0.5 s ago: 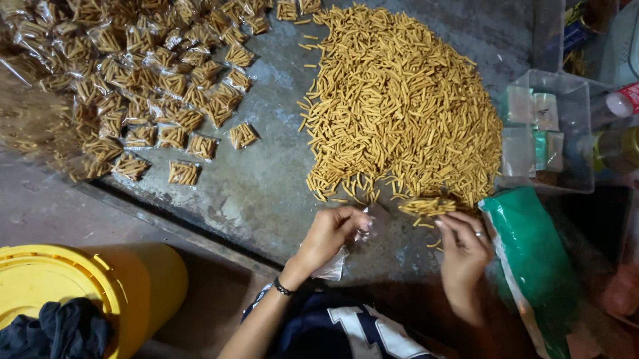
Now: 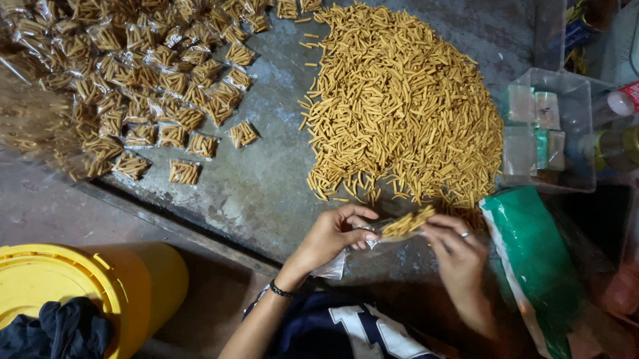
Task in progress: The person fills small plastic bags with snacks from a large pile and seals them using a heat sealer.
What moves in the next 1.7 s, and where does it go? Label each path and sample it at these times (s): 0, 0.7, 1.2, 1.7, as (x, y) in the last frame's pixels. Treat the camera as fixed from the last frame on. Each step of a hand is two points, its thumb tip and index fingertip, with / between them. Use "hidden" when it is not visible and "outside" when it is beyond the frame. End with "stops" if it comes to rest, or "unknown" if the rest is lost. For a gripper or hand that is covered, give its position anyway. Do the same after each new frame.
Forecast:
small clear plastic bag: (367, 237) (378, 247) (386, 242) (385, 243)
small metal scoop: (405, 226) (410, 233) (427, 197) (427, 197)
left hand: (375, 243)/(377, 224) (381, 256)/(389, 236) (388, 255)/(394, 229) (391, 263)/(389, 260)
right hand: (427, 237)/(426, 230) (438, 246)/(426, 245) (408, 240)/(405, 228) (396, 243)/(395, 237)

